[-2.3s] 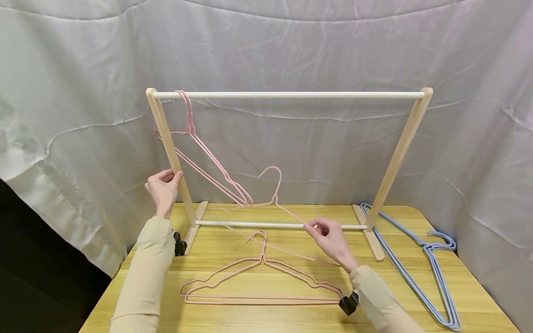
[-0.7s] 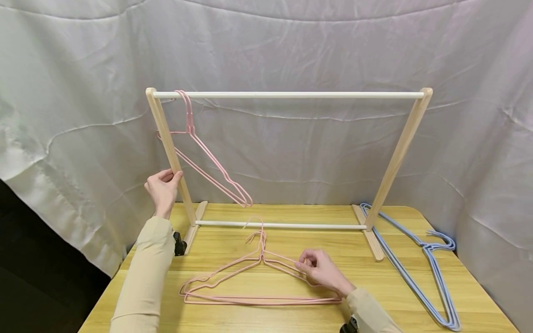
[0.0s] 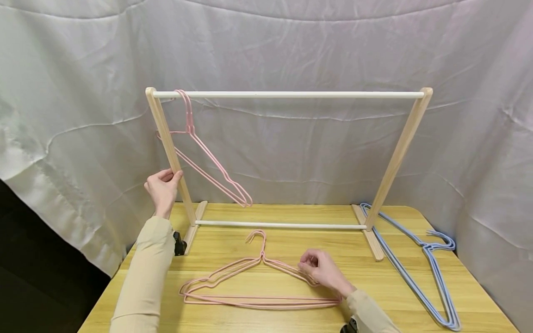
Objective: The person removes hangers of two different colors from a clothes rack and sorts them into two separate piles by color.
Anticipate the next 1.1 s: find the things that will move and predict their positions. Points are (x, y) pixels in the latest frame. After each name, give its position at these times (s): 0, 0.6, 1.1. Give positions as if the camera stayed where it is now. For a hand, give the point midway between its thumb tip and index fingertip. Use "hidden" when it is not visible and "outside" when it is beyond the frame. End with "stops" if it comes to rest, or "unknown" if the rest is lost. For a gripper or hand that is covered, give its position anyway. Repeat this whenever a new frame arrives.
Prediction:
right hand: (300, 266) (277, 215) (230, 172)

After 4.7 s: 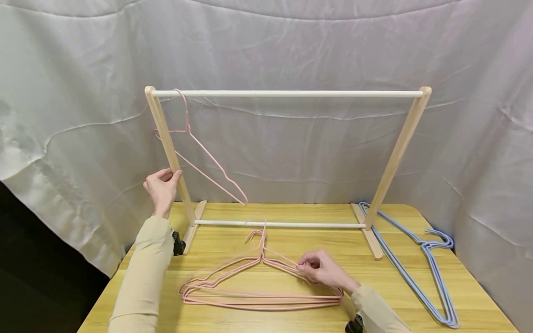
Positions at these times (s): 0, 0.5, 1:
right hand: (299, 270) (299, 273) (284, 225)

